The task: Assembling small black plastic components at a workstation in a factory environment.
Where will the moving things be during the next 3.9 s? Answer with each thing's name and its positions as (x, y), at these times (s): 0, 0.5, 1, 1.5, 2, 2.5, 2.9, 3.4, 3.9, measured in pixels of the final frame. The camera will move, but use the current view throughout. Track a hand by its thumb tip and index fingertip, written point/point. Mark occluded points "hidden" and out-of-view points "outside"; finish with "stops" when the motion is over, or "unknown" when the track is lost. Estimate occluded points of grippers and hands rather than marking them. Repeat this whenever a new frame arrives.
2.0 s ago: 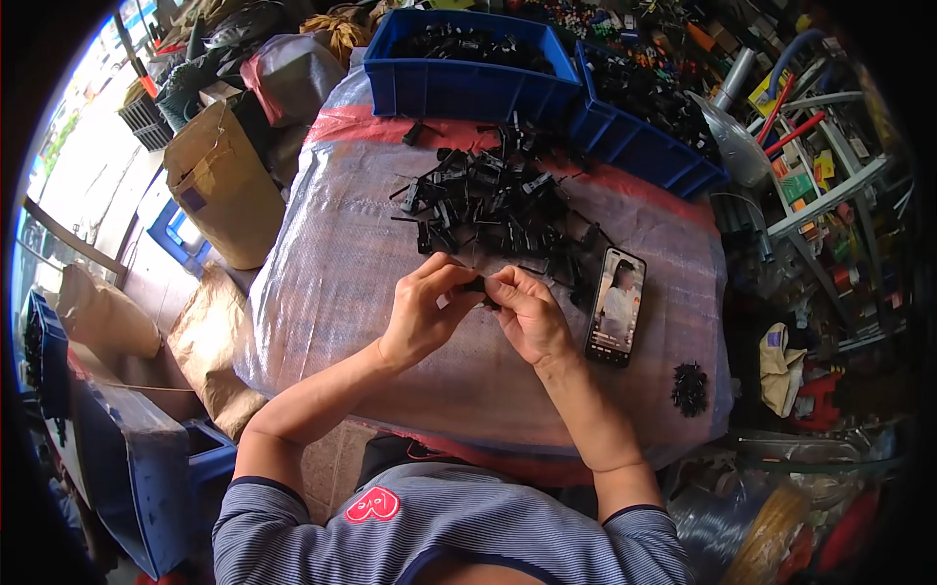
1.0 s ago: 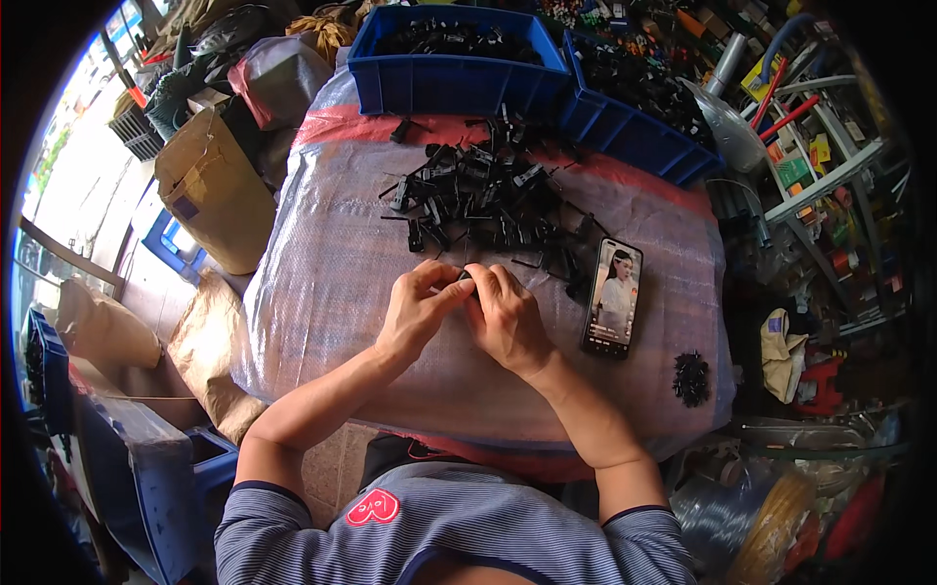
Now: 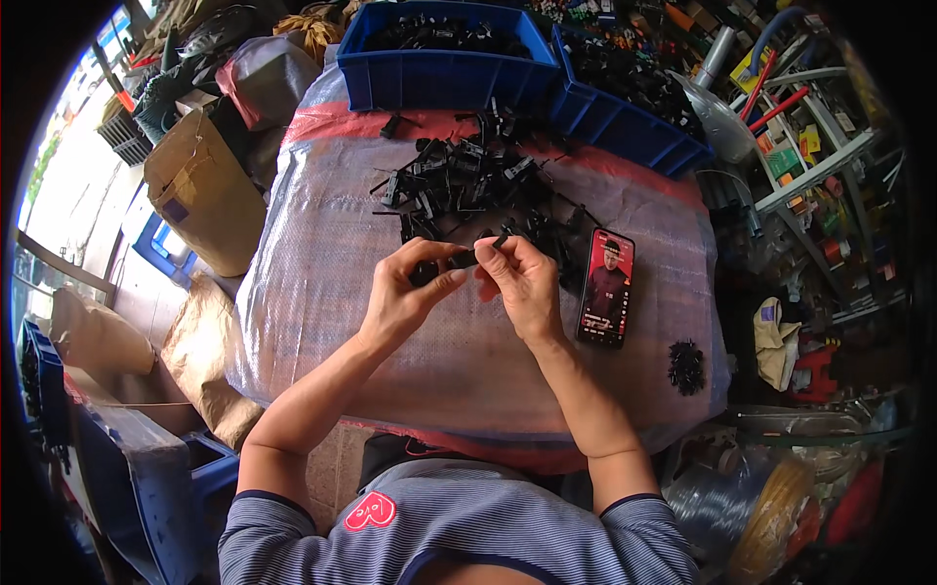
black plastic part with thin stem: (422, 273) (420, 276) (393, 251) (426, 275) hidden hidden hidden hidden hidden
black plastic part with thin stem: (466, 259) (458, 264) (448, 263) (464, 277) (421, 270) (409, 284) hidden hidden hidden
black plastic part with thin stem: hidden hidden (519, 235) (519, 235) (522, 239) (515, 250) (468, 259) (458, 268) (464, 274)
left hand: (464, 277)/(456, 256) (459, 278)/(449, 263) (437, 252)/(435, 253) (461, 273)/(453, 277) (417, 242)/(422, 230) (433, 251)/(426, 247) (453, 260)/(452, 251) (461, 283)/(448, 268) (445, 259)/(442, 259)
right hand: (480, 254)/(478, 248) (476, 268)/(474, 252) (459, 297)/(458, 251) (463, 288)/(463, 259) (527, 234)/(532, 216) (508, 251)/(520, 240) (491, 259)/(497, 241) (479, 270)/(471, 259) (460, 298)/(464, 251)

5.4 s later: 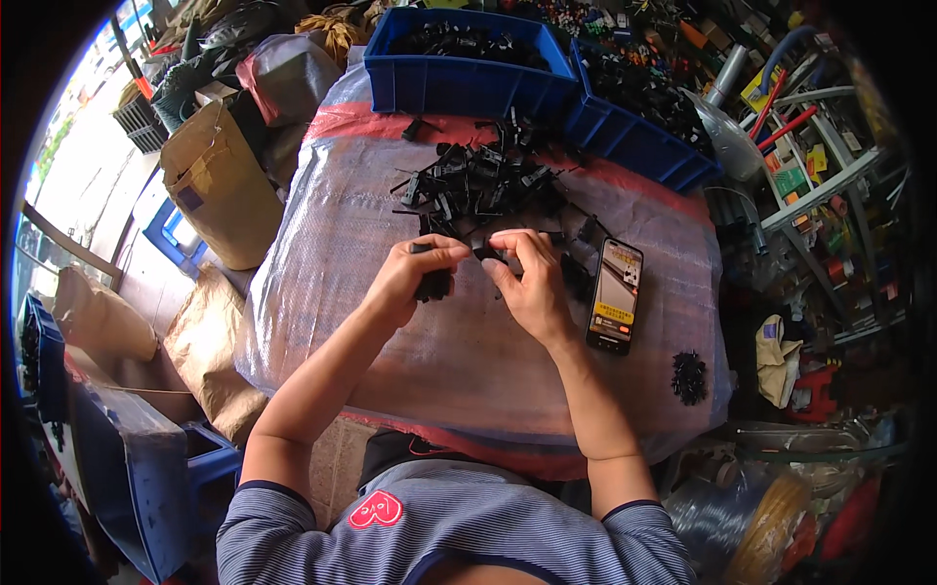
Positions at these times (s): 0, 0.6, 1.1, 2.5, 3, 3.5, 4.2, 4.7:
black plastic part with thin stem: (490, 256) (485, 262) (482, 278) hidden hidden hidden hidden hidden
black plastic part with thin stem: (413, 129) (413, 129) (413, 129) hidden hidden (421, 151) (456, 232) (483, 260)
left hand: (456, 249)/(456, 253) (473, 267)/(470, 257) (476, 287)/(473, 271) (472, 38)/(467, 42) (443, 104)/(428, 102) (419, 161)/(424, 146) (448, 229)/(454, 218) (467, 257)/(477, 246)
right hand: (489, 266)/(494, 249) (508, 254)/(508, 239) (501, 271)/(496, 269) (466, 304)/(464, 269) (470, 306)/(465, 285) (500, 313)/(495, 293) (606, 280)/(604, 277) (518, 250)/(519, 234)

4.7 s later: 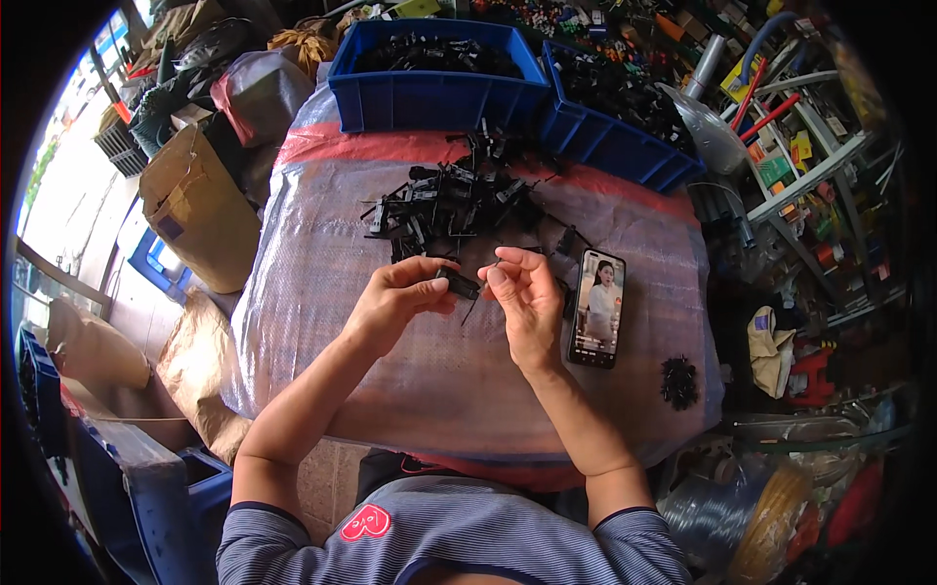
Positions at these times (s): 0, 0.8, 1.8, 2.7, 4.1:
black plastic part with thin stem: (458, 284) (460, 301) (455, 295) (458, 296) (421, 300)
black plastic part with thin stem: hidden (527, 278) (527, 278) (527, 278) (464, 296)
left hand: (442, 282)/(452, 269) (460, 313)/(458, 290) (458, 302)/(455, 301) (456, 307)/(450, 303) (459, 307)/(456, 290)
right hand: (493, 272)/(493, 255) (479, 297)/(475, 297) (460, 315)/(462, 282) (468, 316)/(463, 282) (479, 304)/(477, 291)

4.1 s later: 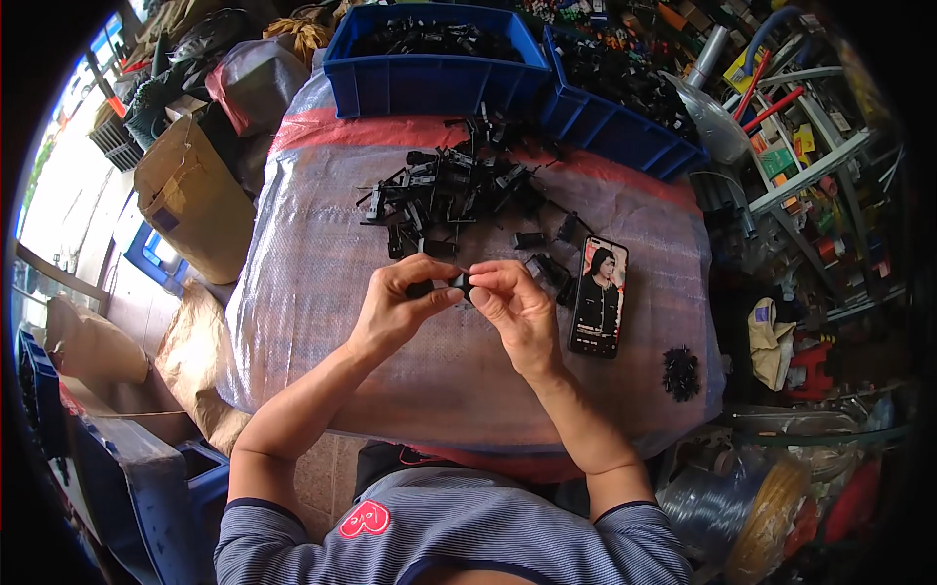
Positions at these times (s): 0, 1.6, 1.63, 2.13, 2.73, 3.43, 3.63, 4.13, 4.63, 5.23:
black plastic part with thin stem: (419, 288) (424, 293) (427, 294) (407, 272) (421, 280) (425, 291) (430, 295) (432, 298) hidden hidden
black plastic part with thin stem: (463, 284) (473, 292) (474, 295) (447, 288) (423, 310) hidden hidden hidden hidden hidden
black plastic part with thin stem: (552, 272) (552, 272) (552, 272) (519, 275) (476, 278) (480, 287) (472, 288) (470, 288) (466, 292) (425, 283)
black plastic part with thin stem: hidden (566, 293) (566, 293) (566, 293) (566, 293) (566, 293) (566, 293) (566, 293) (566, 293) (518, 282)
left hand: (458, 295)/(455, 277) (463, 293)/(457, 294) (462, 294)/(455, 294) (444, 271)/(432, 270) (448, 276)/(449, 283) (465, 302)/(453, 292) (463, 306)/(453, 294) (465, 301)/(462, 283) (459, 287)/(456, 291) (422, 250)/(422, 251)
right hand: (478, 292)/(477, 278) (469, 304)/(472, 271) (468, 303)/(472, 273) (494, 289)/(494, 242) (491, 286)/(504, 269) (504, 273)/(507, 250) (487, 290)/(483, 274) (486, 295)/(476, 282) (463, 303)/(468, 269) (560, 269)/(561, 267)

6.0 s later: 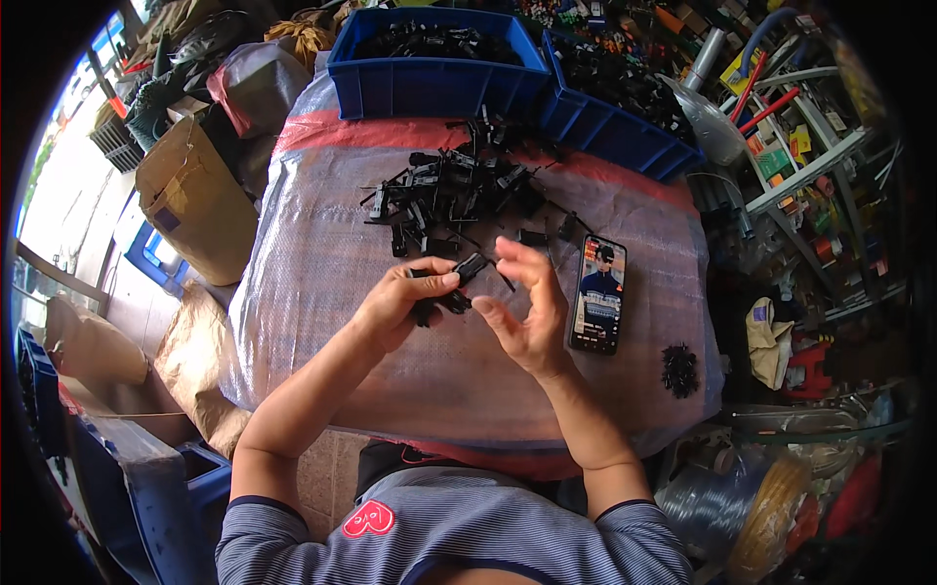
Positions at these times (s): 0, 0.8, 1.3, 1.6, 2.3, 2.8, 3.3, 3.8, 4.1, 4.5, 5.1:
black plastic part with thin stem: (454, 303) (440, 298) (431, 294) (437, 309) (443, 317) (422, 268) hidden hidden hidden hidden hidden
black plastic part with thin stem: (470, 269) (464, 288) (459, 279) (467, 297) (474, 303) (446, 245) (401, 36) hidden hidden hidden hidden
black plastic part with thin stem: (533, 238) (533, 238) (533, 238) (533, 238) (533, 238) (507, 261) (482, 282) (484, 273) (478, 281) (481, 268) (464, 277)
left hand: (454, 274)/(460, 275) (462, 301)/(455, 285) (441, 266)/(435, 270) (452, 283)/(445, 290) (462, 300)/(458, 298) (427, 244)/(417, 247) (406, 10)/(407, 18) (433, 123)/(438, 103) (394, 83)/(392, 63) (444, 46)/(438, 35) (373, 48)/(384, 38)
right hand: (495, 284)/(507, 265) (479, 289)/(478, 279) (470, 320)/(468, 271) (469, 321)/(465, 273) (465, 317)/(461, 280) (512, 260)/(519, 217) (483, 303)/(476, 276) (483, 296)/(477, 272) (477, 304)/(471, 276) (468, 310)/(464, 275) (466, 311)/(457, 279)

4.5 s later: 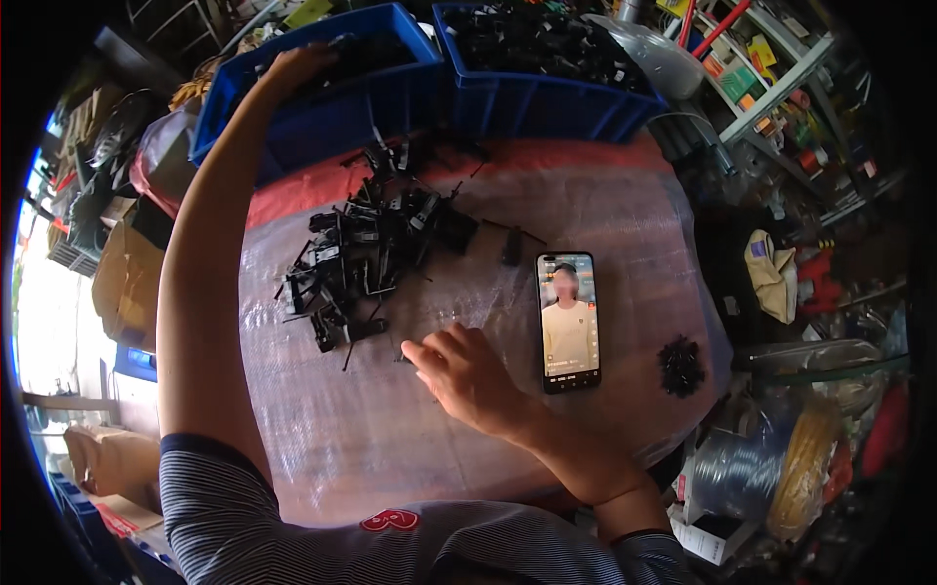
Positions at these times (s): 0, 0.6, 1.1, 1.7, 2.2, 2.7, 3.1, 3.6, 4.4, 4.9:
black plastic part with thin stem: (411, 355) (398, 371) (419, 365) (379, 363) (298, 311) (341, 356) (373, 386) (385, 394) (390, 384) (337, 398)
pile of black plastic parts: (375, 243) (375, 243) (375, 243) (375, 243) (395, 229) (359, 278) stops
left hand: (334, 66)/(327, 54) (257, 101)/(266, 83) (330, 283)/(309, 247) (374, 340)/(382, 319) (302, 309)/(304, 286) (337, 337)/(347, 311) (390, 370)/(387, 350) (400, 383)/(392, 364) (399, 369)/(397, 363) (336, 356)/(335, 338)
right hand: (427, 374)/(408, 345) (424, 378)/(401, 354) (436, 353)/(417, 335) (419, 388)/(398, 365) (388, 173)/(402, 152) (373, 309)/(361, 277) (398, 362)/(394, 353) (411, 359)/(413, 354) (408, 380)/(395, 349) (456, 297)/(439, 269)

